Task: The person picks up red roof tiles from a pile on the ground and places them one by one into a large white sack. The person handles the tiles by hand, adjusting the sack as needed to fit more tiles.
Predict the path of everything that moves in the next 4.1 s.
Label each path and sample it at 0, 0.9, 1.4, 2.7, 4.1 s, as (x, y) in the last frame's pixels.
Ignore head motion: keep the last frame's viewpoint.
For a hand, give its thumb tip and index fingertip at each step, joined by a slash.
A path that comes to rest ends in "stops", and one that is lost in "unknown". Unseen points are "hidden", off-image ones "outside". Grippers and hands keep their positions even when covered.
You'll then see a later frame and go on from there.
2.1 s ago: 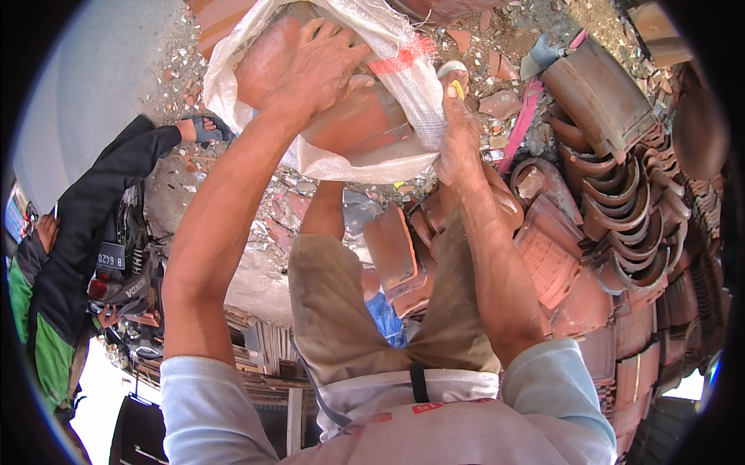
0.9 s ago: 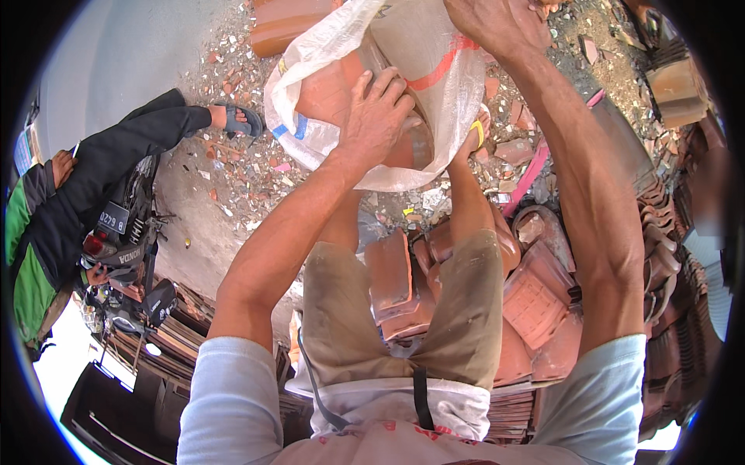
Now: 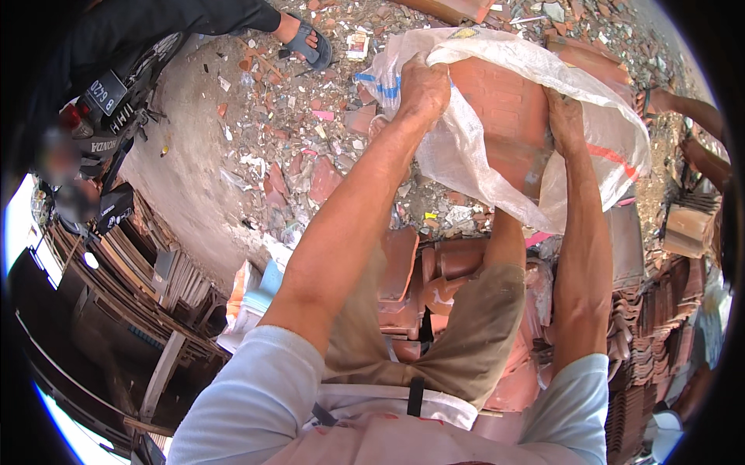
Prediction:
white woven plastic sack: (501, 122) (488, 129) (495, 134) (488, 128) (512, 142)
bundle of orange-red roof tiles: (501, 116) (486, 109) (492, 108) (483, 116) (501, 155)
left hand: (434, 60)/(421, 53) (363, 30)/(368, 27) (355, 7)/(309, 9) (408, 83)/(386, 68) (373, 177)/(364, 169)
right hand: (545, 81)/(548, 84) (575, 107)/(580, 91) (549, 95)/(555, 81) (537, 77)/(533, 68) (627, 161)/(609, 152)

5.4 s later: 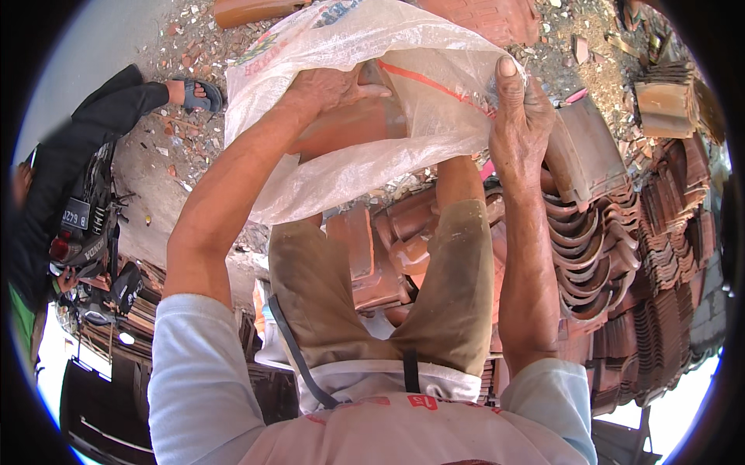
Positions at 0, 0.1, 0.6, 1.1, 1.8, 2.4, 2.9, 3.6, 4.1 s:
white woven plastic sack: (367, 99) (362, 87) (369, 86) (324, 88) (320, 98) (334, 93) (348, 121) (338, 126) (330, 128)
bundle of orange-red roof tiles: (355, 116) (350, 95) (396, 73) (369, 56) (405, 89) (405, 109) (333, 117) stops
pair of weathered red roof tiles: (487, 17) (487, 17) (487, 17) (487, 17) (487, 17) (487, 17) (487, 17) (465, 6) (453, 15)
left hand: (383, 92)/(370, 43) (388, 83)/(375, 37) (344, 49)/(322, 17) (220, 49)/(229, 36) (251, 75)/(256, 62) (275, 188)/(305, 169) (230, 220)/(239, 207) (227, 243)/(242, 243) (244, 236)/(242, 232)
right hand: (499, 55)/(480, 64) (476, 42)/(474, 51) (382, 24)/(405, 29) (379, 18)/(395, 14) (378, 1)/(390, 4) (408, 48)/(415, 39) (352, 97)/(384, 66) outside (492, 8)/(499, 11)

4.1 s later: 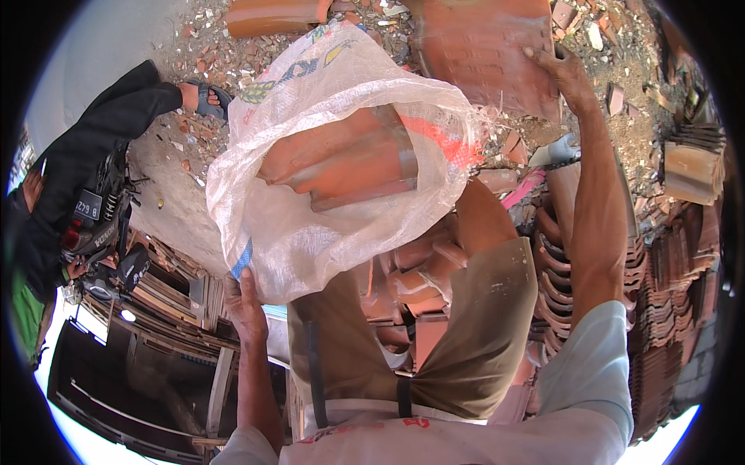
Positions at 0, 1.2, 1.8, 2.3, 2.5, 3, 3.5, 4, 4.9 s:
white woven plastic sack: (338, 163) (307, 184) (307, 184) (307, 184) (307, 184) (303, 174) (293, 169) (295, 162) (301, 135)
pair of weathered red roof tiles: (483, 49) (603, 341) (517, 286) (458, 352) (416, 410) (315, 449) (321, 316) (323, 292) (281, 269)
left hand: (244, 271)/(244, 263) (543, 413)/(563, 406) (415, 416)/(406, 349) (366, 312)/(385, 280) (337, 277)/(290, 246) (295, 231)/(281, 217) (292, 167)/(275, 145) (200, 88)/(237, 89) (349, 224)/(352, 213)
right hand: (528, 50)/(535, 50) (600, 445)/(649, 409) (596, 357)/(602, 288) (462, 459)/(528, 406) (442, 452)/(516, 421) outside (338, 394)/(413, 364) (357, 368)/(398, 350) (276, 315)/(317, 291)

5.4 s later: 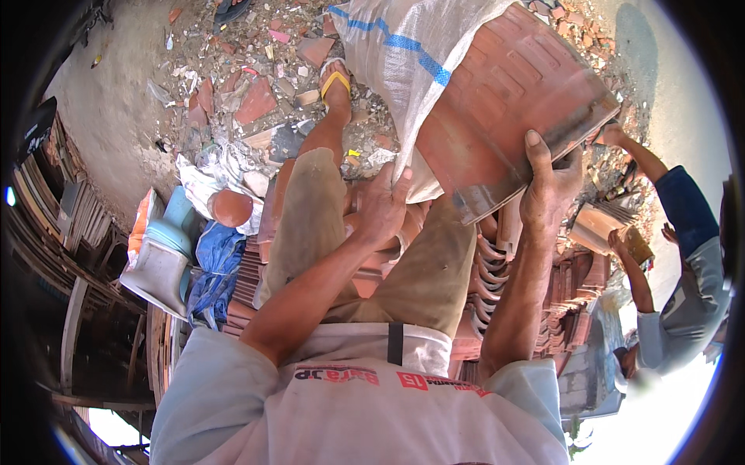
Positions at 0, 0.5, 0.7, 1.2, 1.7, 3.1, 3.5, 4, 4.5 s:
white woven plastic sack: (402, 64) (424, 67) (427, 80) (435, 82) (456, 76) (428, 72) (428, 72) (440, 74) (434, 87)
pair of weathered red roof tiles: (506, 110) (480, 107) (471, 94) (484, 87) (486, 97) (478, 101) (466, 100) (465, 97) (455, 87)
left hand: (412, 170)/(408, 169) (438, 64)/(421, 51) (522, 38)/(516, 27) (531, 72)/(529, 60) (569, 74)/(563, 67) (545, 82)/(543, 53) (539, 81)/(533, 67) (540, 78)/(517, 60) (542, 51)/(516, 40)
right hand: (531, 132)/(545, 129) (492, 136)/(509, 131) (457, 134)/(478, 140) (452, 136)/(473, 132) (480, 137)/(486, 129) (493, 108)/(497, 96) (530, 120)/(505, 100) (499, 127)/(502, 128) (478, 145)/(480, 142)

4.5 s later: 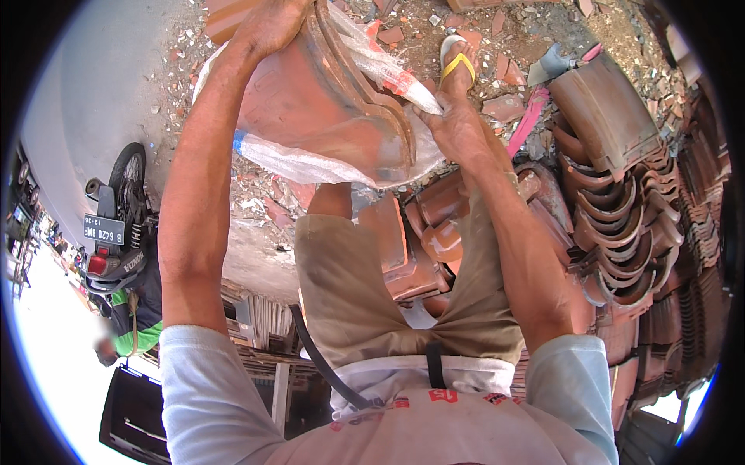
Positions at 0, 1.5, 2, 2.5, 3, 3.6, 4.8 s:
white woven plastic sack: (326, 110) (320, 87) (295, 98) (336, 85) (343, 85) (325, 93) (336, 108)
pair of weathered red roof tiles: (326, 99) (304, 82) (313, 89) (340, 79) (334, 76) (338, 78) (348, 89)
left hand: outside outside outside (242, 84)/(216, 83) (233, 77)/(230, 77) (210, 92)/(212, 87) (205, 85)/(210, 70)
right hand: (419, 107)/(432, 94) (296, 61)/(348, 32) (320, 59)/(370, 26) (333, 28)/(365, 15) (336, 55)/(367, 5) (346, 60)/(382, 15) (359, 72)/(386, 31)

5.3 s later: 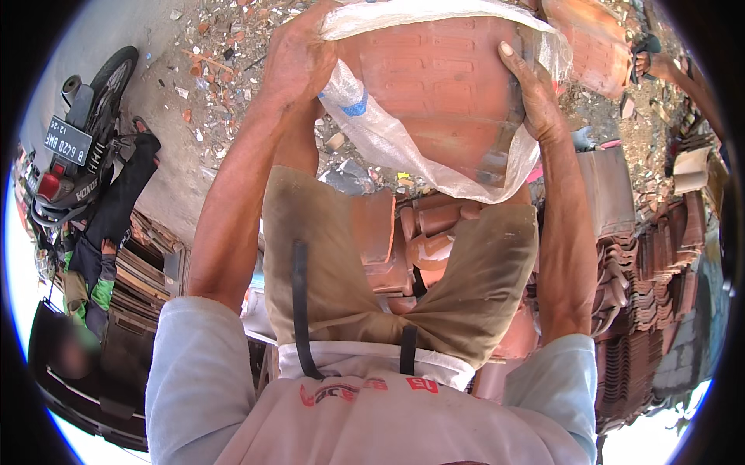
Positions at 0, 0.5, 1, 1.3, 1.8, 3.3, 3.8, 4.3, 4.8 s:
white woven plastic sack: (436, 99) (450, 82) (455, 75) (454, 74) (451, 60) (427, 58) (404, 121) (394, 136) (410, 121)
pair of weathered red roof tiles: (440, 91) (420, 94) (429, 102) (423, 80) (426, 93) (438, 82) (425, 178) (399, 183) (423, 169)
left hand: (334, 28)/(341, 9) (484, 6)/outside outside (530, 6)/outside outside (338, 117)/(332, 119) (325, 186)/(332, 181) (294, 178)/(301, 177) (311, 155)/(308, 145)
right hand: (505, 46)/(499, 40) (480, 28)/(496, 33) (460, 35)/(488, 32) (475, 26)/(489, 19) outside (554, 44)/(545, 45) (525, 184)/(509, 188) (514, 217)/(495, 203) (515, 187)/(500, 178)

